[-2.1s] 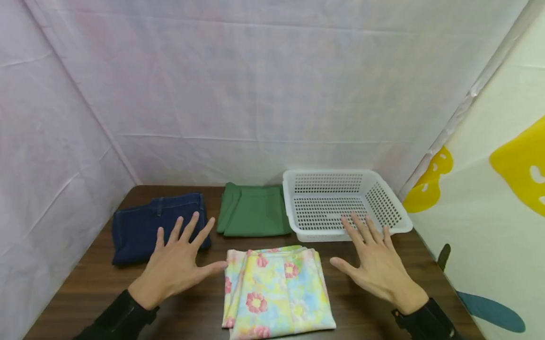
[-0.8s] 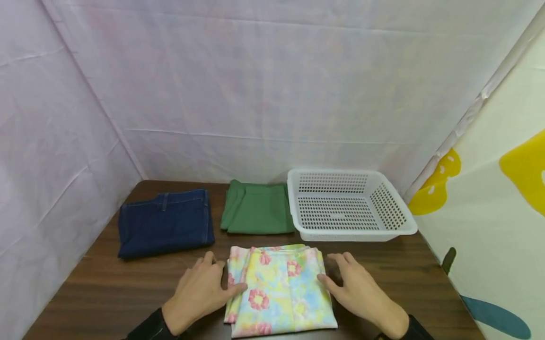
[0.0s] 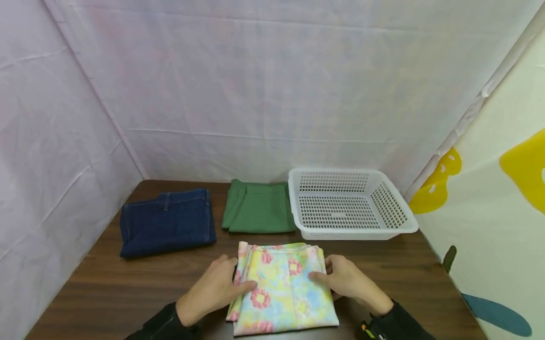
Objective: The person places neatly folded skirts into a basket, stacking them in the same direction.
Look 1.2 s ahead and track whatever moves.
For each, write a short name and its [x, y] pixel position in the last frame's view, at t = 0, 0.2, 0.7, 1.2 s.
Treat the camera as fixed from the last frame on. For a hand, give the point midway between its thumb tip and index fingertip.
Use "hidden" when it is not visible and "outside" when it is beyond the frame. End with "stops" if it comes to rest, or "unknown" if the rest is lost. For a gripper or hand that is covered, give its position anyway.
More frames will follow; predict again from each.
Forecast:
right hand: [311, 272] [307, 271] [300, 266] [289, 268]

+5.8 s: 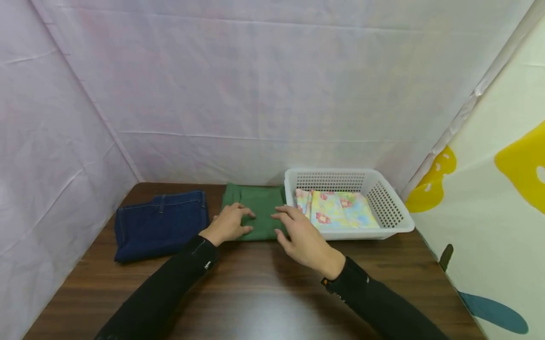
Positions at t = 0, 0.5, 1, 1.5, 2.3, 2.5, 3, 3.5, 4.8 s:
folded green skirt: [255, 212] [255, 226] [256, 244] [262, 261] [261, 263] [260, 262] [258, 264] [261, 265] [255, 247]
left hand: [252, 223] [249, 239] [249, 259] [255, 277] [230, 248] [229, 248] [229, 249] [241, 256] [236, 237]
right hand: [271, 225] [263, 247] [278, 253] [294, 251] [303, 249] [305, 250] [299, 252] [279, 256] [271, 240]

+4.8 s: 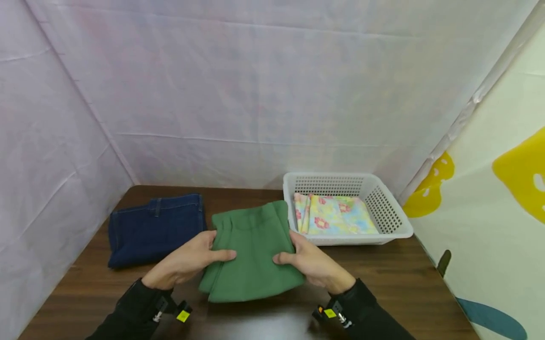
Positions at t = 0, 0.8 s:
folded green skirt: [253, 252] [277, 226]
left hand: [234, 242] [253, 217]
right hand: [270, 245] [298, 217]

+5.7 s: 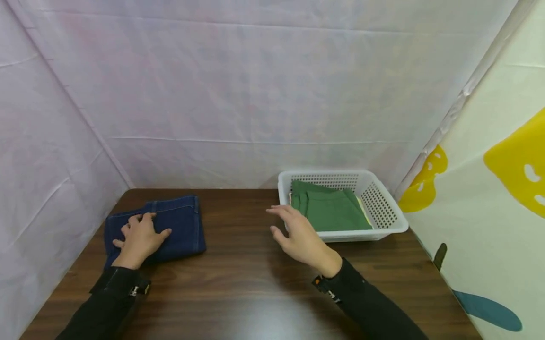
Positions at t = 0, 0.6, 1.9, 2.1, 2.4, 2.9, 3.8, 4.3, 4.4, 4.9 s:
folded dark blue denim skirt: [154, 231] [158, 232] [211, 248] [218, 252] [231, 259] [245, 266] stops
left hand: [162, 222] [162, 226] [213, 240] [220, 245] [232, 252] [236, 254] [214, 256] [210, 259] [212, 258] [224, 243]
right hand: [266, 218] [242, 232] [237, 262] [246, 266] [260, 272] [276, 275] [293, 254] [287, 253] [284, 254] [265, 257]

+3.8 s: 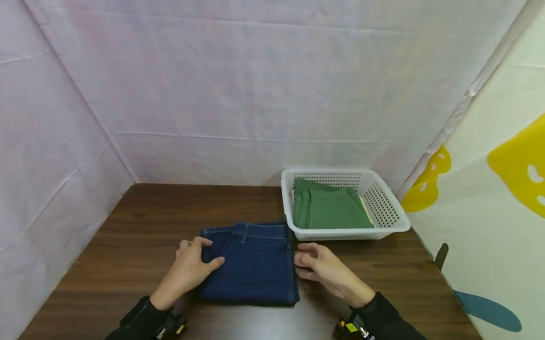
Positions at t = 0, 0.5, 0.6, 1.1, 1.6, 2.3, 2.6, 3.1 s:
folded dark blue denim skirt: [250, 263] [250, 263] [250, 263] [247, 262] [246, 256] [238, 240] [241, 230] [267, 217]
left hand: [217, 251] [213, 254] [215, 253] [227, 239] [229, 243] [217, 224] [219, 212] [245, 200]
right hand: [294, 251] [288, 250] [286, 250] [267, 252] [263, 248] [257, 230] [263, 220] [287, 207]

